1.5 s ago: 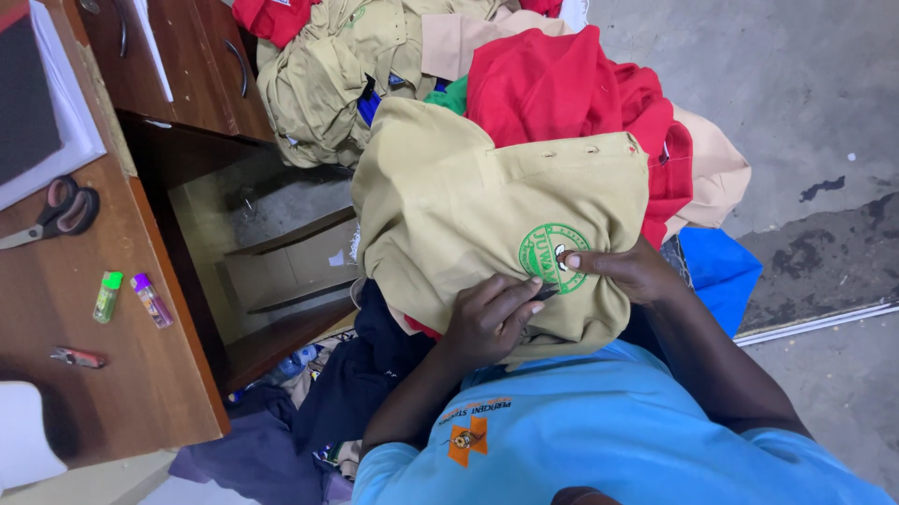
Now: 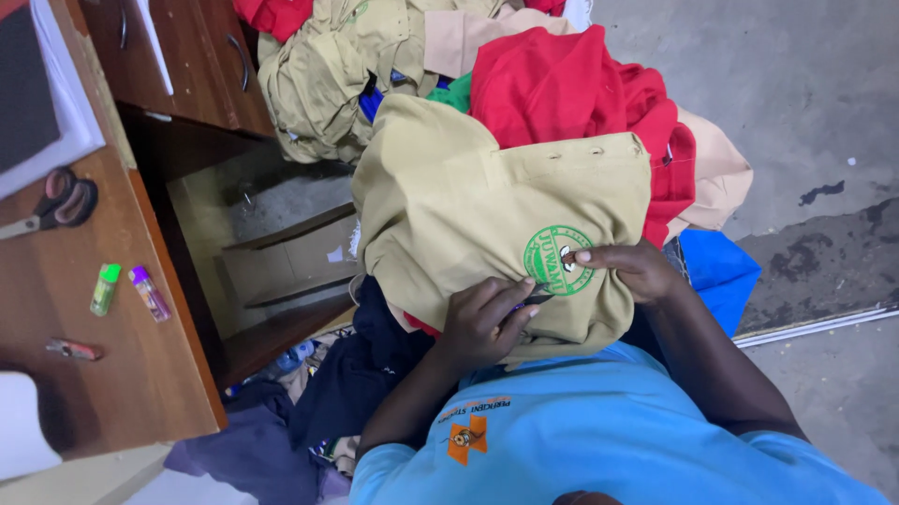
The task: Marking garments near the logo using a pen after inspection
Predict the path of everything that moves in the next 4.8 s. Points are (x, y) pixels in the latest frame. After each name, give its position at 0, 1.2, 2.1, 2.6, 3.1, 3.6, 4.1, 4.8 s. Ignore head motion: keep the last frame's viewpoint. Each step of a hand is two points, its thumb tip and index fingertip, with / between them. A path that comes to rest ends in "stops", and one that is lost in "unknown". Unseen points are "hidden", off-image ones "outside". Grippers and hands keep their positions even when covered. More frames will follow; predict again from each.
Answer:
khaki polo shirt with green logo: (499, 224) (509, 258) (509, 209) (485, 238) (492, 229) (528, 213) (509, 214) (513, 200)
purple thread snips: (534, 296) (378, 184) (462, 295) (517, 367) (572, 356) (618, 365) (549, 283) (518, 230)
left hand: (536, 307)/(535, 283) (397, 181)/(391, 159) (423, 264)/(419, 239) (516, 344)/(540, 338) (588, 362)/(625, 325) (626, 375)/(673, 361) (554, 272)/(577, 248) (520, 239)/(518, 195)
right hand: (591, 264)/(576, 241) (578, 325)/(557, 302) (604, 133)/(594, 89) (606, 243)/(554, 241) (618, 107)/(570, 85) (636, 208)/(629, 187) (573, 202)/(568, 176) (584, 196)/(571, 197)

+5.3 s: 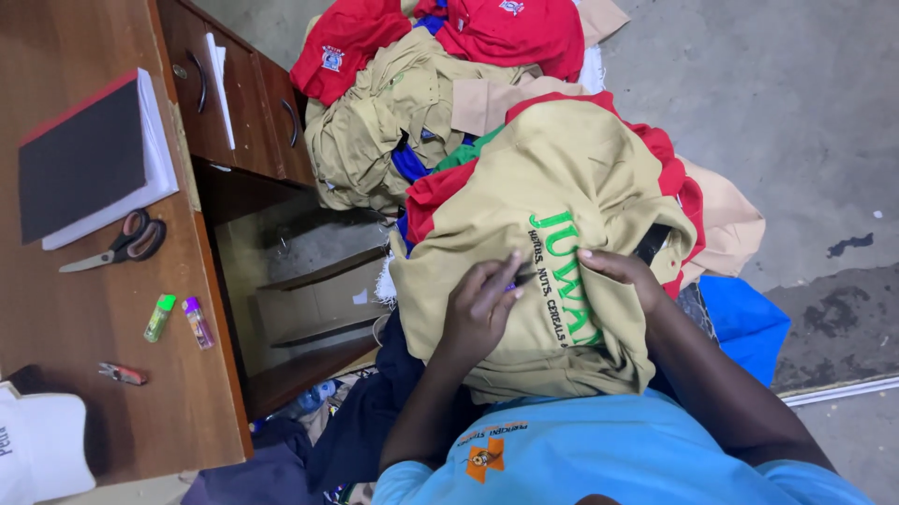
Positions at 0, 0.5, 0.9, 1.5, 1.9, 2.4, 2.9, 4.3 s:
purple thread snips: (518, 282) (528, 291) (528, 290) (529, 290) (526, 289) (529, 288) (552, 253) (553, 248)
left hand: (519, 287)/(517, 252) (523, 302)/(527, 272) (523, 301)/(525, 272) (522, 297)/(529, 275) (521, 294)/(528, 273) (525, 293)/(531, 271) (550, 261)/(554, 228) (553, 256)/(560, 231)
right hand: (576, 251)/(566, 257) (577, 259)/(561, 265) (577, 258)/(566, 269) (579, 266)/(567, 264) (584, 262)/(580, 269) (575, 271)/(569, 254) (611, 266)/(592, 254) (582, 243)/(588, 245)

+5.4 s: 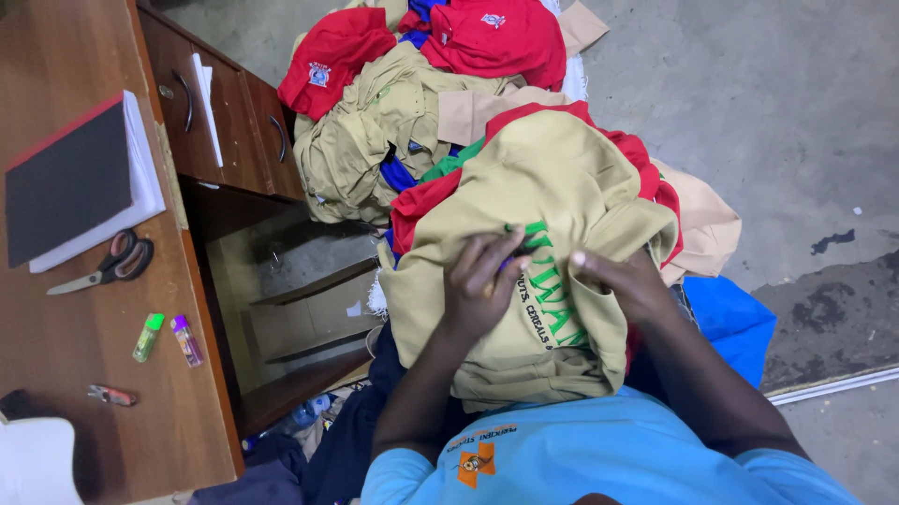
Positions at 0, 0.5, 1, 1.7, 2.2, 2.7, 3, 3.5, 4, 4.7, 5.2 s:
purple thread snips: (517, 254) (542, 291) (545, 287) (546, 279) (528, 275) (531, 303) (530, 323) (534, 326) (537, 318) (530, 315) (516, 318)
left hand: (531, 259)/(529, 234) (549, 294)/(542, 267) (551, 293)/(543, 266) (547, 286)/(543, 265) (533, 280)/(524, 254) (536, 311)/(529, 286) (535, 330)/(528, 307) (540, 330)/(534, 305) (537, 327)/(535, 311) (528, 322)/(526, 305) (520, 323)/(515, 301)
right hand: (570, 257)/(574, 244) (568, 262)/(565, 243) (558, 259)/(561, 229) (559, 263)/(560, 237) (583, 307)/(577, 290) (556, 317)/(548, 286) (576, 289)/(567, 277) (575, 294)/(565, 279) (580, 294)/(571, 277) (592, 295)/(582, 284) (612, 300)/(596, 301)

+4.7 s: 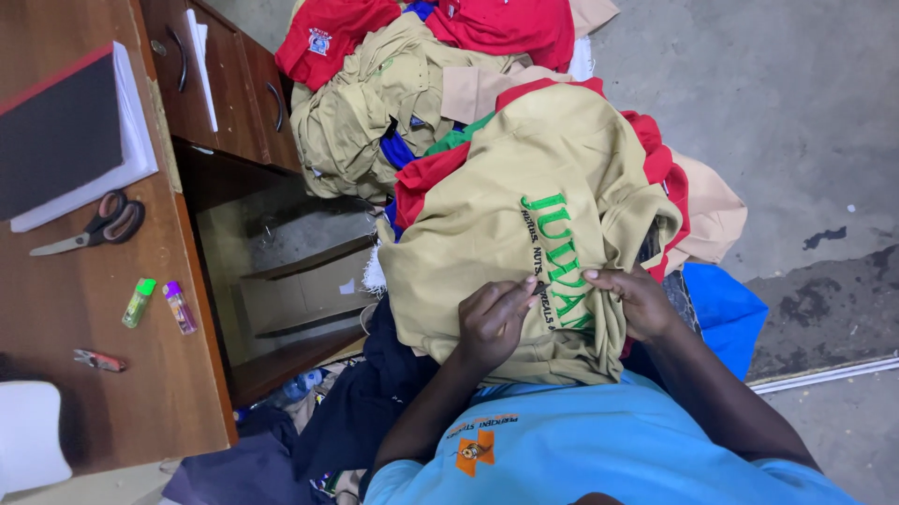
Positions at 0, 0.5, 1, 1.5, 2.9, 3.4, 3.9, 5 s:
purple thread snips: (538, 289) (523, 291) (526, 291) (521, 287) (527, 310) (533, 318) (540, 310) (522, 295)
left hand: (535, 296)/(534, 278) (527, 296)/(523, 274) (527, 294)/(523, 272) (523, 292)/(519, 272) (533, 314)/(527, 287) (534, 327)/(532, 300) (537, 320)/(539, 301) (527, 302)/(517, 277)
right hand: (595, 275)/(585, 263) (611, 283)/(595, 282) (599, 272)/(579, 273) (600, 271)/(575, 278) (577, 286)/(568, 243) (578, 304)/(563, 261) (577, 302)/(567, 269) (584, 347)/(562, 312)

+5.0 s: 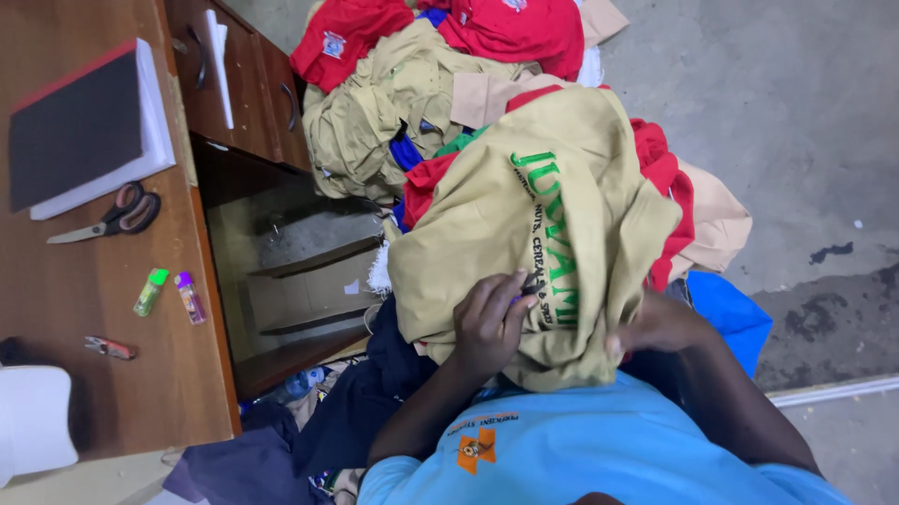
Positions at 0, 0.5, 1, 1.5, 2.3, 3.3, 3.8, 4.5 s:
purple thread snips: (530, 288) (540, 363) (518, 275) (525, 303) (526, 303) (522, 292) (524, 290) (594, 354)
left hand: (535, 295)/(526, 270) (571, 371)/(551, 312) (517, 284)/(513, 238) (530, 311)/(526, 272) (532, 308)/(529, 271) (523, 303)/(522, 273) (526, 299)/(524, 271) (615, 369)/(600, 293)
right hand: (589, 342)/(569, 308) (589, 300)/(565, 276) (565, 281)/(559, 236) (571, 303)/(564, 261) (572, 313)/(565, 271) (571, 312)/(562, 274) (577, 307)/(566, 266) (627, 264)/(568, 260)

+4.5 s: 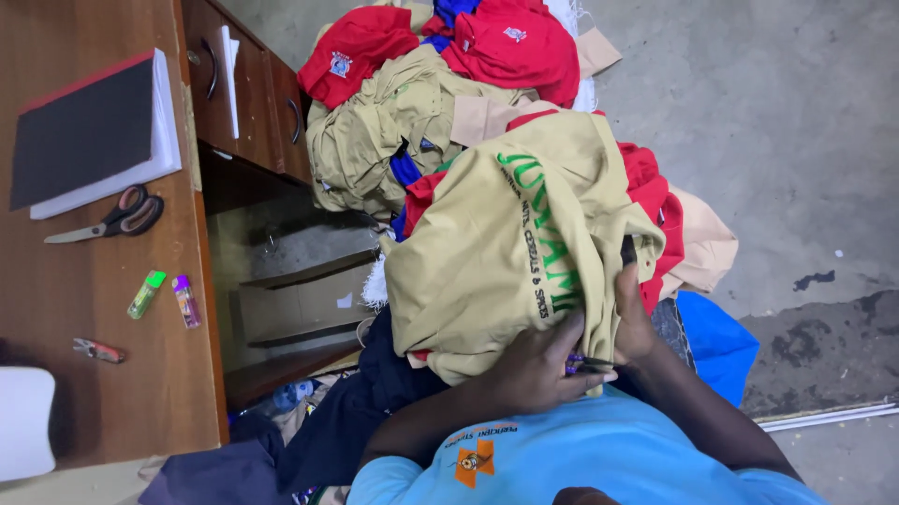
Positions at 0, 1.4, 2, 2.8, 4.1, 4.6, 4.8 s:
khaki polo shirt with green logo: (517, 252) (521, 252) (522, 248) (522, 246) (527, 249) (556, 261) (564, 246)
purple thread snips: (587, 365) (571, 346) (554, 308) (559, 320) (566, 322) (486, 246) (514, 238)
left hand: (608, 379)/(593, 305) (584, 343)/(589, 311) (555, 319)/(560, 275) (562, 327)/(567, 296) (564, 325)/(570, 307) (493, 247)/(507, 220) (497, 243)/(516, 234)
right hand: (619, 280)/(562, 275) (591, 287)/(579, 262) (569, 266)/(564, 244) (568, 274)/(566, 246) (571, 282)/(568, 254) (757, 247)/(801, 247) (550, 213)/(544, 178)

